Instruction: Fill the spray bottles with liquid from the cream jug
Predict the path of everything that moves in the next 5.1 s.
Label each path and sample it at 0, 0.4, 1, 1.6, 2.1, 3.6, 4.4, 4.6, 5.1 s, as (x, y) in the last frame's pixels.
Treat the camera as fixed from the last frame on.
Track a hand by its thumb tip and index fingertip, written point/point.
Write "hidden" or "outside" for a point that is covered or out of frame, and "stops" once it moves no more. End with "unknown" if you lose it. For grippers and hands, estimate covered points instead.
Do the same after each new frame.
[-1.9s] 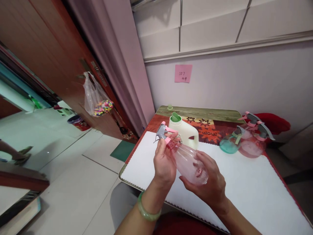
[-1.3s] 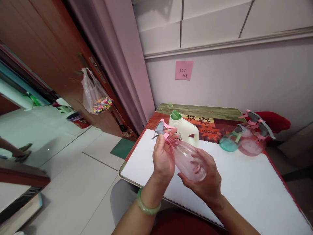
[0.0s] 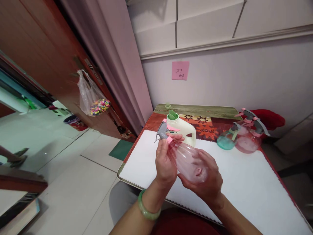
pink spray bottle: (190, 163) (190, 165) (181, 162) (179, 161) (177, 164) hidden (162, 121) stops
green spray bottle: (225, 141) (225, 141) (225, 141) (225, 141) (225, 141) (225, 141) (204, 153) (197, 164) (189, 165)
grey and pale green spray head: (234, 130) (234, 130) (234, 130) (234, 130) (234, 130) (234, 130) (209, 134) (187, 138) (170, 134)
left hand: (164, 138)/(175, 137) (164, 139)/(173, 139) (155, 138)/(163, 136) (154, 139)/(161, 137) (154, 139)/(162, 138) (160, 125)/(153, 116) (193, 156)/(190, 142) (194, 143)/(195, 141) (179, 138)/(184, 139)
right hand: (180, 174)/(200, 153) (199, 151)/(179, 163) (168, 178)/(192, 154) (182, 169)/(185, 146) (182, 159)/(170, 155) (222, 142)/(236, 140) (199, 158)/(210, 141) (188, 171)/(198, 148) (203, 158)/(179, 167)

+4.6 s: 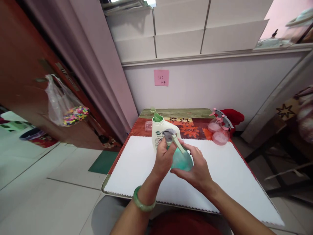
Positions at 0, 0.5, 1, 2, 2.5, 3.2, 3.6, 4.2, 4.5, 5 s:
green spray bottle: (181, 160) (175, 162) (177, 158) (186, 127) (177, 118) (172, 111) (166, 107) (158, 105) (158, 104) (163, 105)
grey and pale green spray head: (171, 136) (155, 134) (156, 129) (131, 159) (132, 163) stops
left hand: (177, 140)/(178, 139) (163, 137)/(168, 138) (158, 130)/(167, 134) (133, 156)/(137, 152) (137, 163)/(138, 160) stops
right hand: (174, 167)/(181, 145) (186, 153)/(166, 166) (192, 149)/(168, 161) (185, 134)/(191, 120) (178, 119)/(179, 110) (172, 111)/(173, 103) (165, 109)/(165, 97) (155, 109)/(153, 93) (155, 109)/(153, 93) (160, 107)/(161, 95)

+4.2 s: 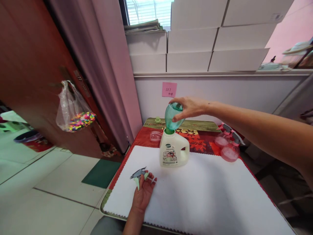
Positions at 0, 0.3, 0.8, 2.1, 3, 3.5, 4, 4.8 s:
green spray bottle: (174, 116) (174, 116) (179, 116) (202, 175) (203, 177) (203, 176) (198, 176) (175, 192)
grey and pale green spray head: (139, 175) (139, 174) (140, 175) (147, 149) (164, 152) (166, 153) (161, 152) (144, 168)
left hand: (144, 175)/(146, 172) (145, 175)/(146, 172) (144, 175)/(147, 171) (152, 145)/(159, 145) (170, 151)/(176, 151) (174, 153)/(179, 152) (170, 152)/(172, 151) (157, 172)/(159, 166)
right hand: (172, 120)/(169, 104) (172, 120)/(169, 105) (178, 119)/(176, 107) (205, 187)/(204, 164) (189, 190)/(206, 172) (203, 170)/(190, 171) (186, 199)/(197, 166) (184, 185)/(168, 188)

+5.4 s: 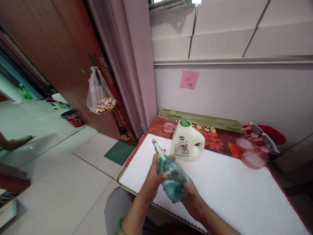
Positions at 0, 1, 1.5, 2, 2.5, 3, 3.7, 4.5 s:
green spray bottle: (174, 179) (163, 137) (169, 128) stops
grey and pale green spray head: (158, 149) (170, 136) hidden hidden hidden hidden hidden hidden
pink spray bottle: (255, 159) (255, 159) (255, 159) (255, 159) (257, 156) (227, 176) (209, 173) (215, 168)
grey and pink spray head: (268, 144) (268, 144) (268, 144) (268, 144) (274, 142) (233, 137) (203, 135) (200, 129)
left hand: (168, 174)/(168, 157) (162, 143)/(161, 133) (168, 133)/(168, 124) (165, 135)/(158, 125) (173, 148)/(166, 142) (241, 153)/(235, 146) (217, 141)/(218, 146) (214, 132)/(216, 136)
right hand: (185, 182)/(171, 171) (194, 180)/(195, 176) (194, 180)/(195, 175) (233, 162)/(238, 162) (249, 152)/(269, 155) (245, 183)/(222, 156) (221, 166)/(195, 173) (209, 183)/(222, 162)

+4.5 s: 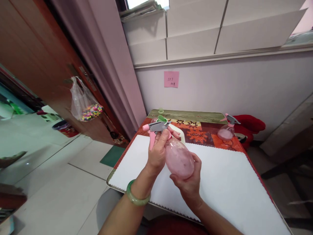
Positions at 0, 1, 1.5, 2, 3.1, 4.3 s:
pink spray bottle: (179, 159) (187, 162) (189, 128) (179, 120) (177, 115) (166, 106)
grey and pink spray head: (156, 128) (126, 121) (133, 155) stops
left hand: (167, 129)/(172, 132) (131, 116)/(139, 119) (134, 153)/(139, 150) (137, 155)/(139, 156) stops
right hand: (172, 173)/(188, 154) (182, 172)/(193, 155) (191, 130)/(190, 123) (179, 119)/(181, 114) (173, 115)/(177, 108) (159, 112)/(163, 96)

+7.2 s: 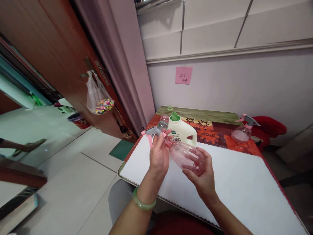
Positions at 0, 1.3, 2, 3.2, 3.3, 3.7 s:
pink spray bottle: (188, 157) (191, 161) (189, 166) (181, 167) (179, 167) (175, 164)
grey and pink spray head: (152, 133) (159, 137) (161, 136) (161, 133) (160, 135) (158, 140)
left hand: (163, 133)/(165, 130) (167, 137)/(171, 135) (170, 141)/(175, 138) (163, 141)/(170, 140) (162, 142)/(169, 141) (177, 174)/(175, 155)
right hand: (183, 169)/(197, 150) (182, 170)/(197, 150) (202, 151)/(176, 163) (186, 170)/(179, 158) (191, 161)/(172, 163) (187, 158)/(170, 167)

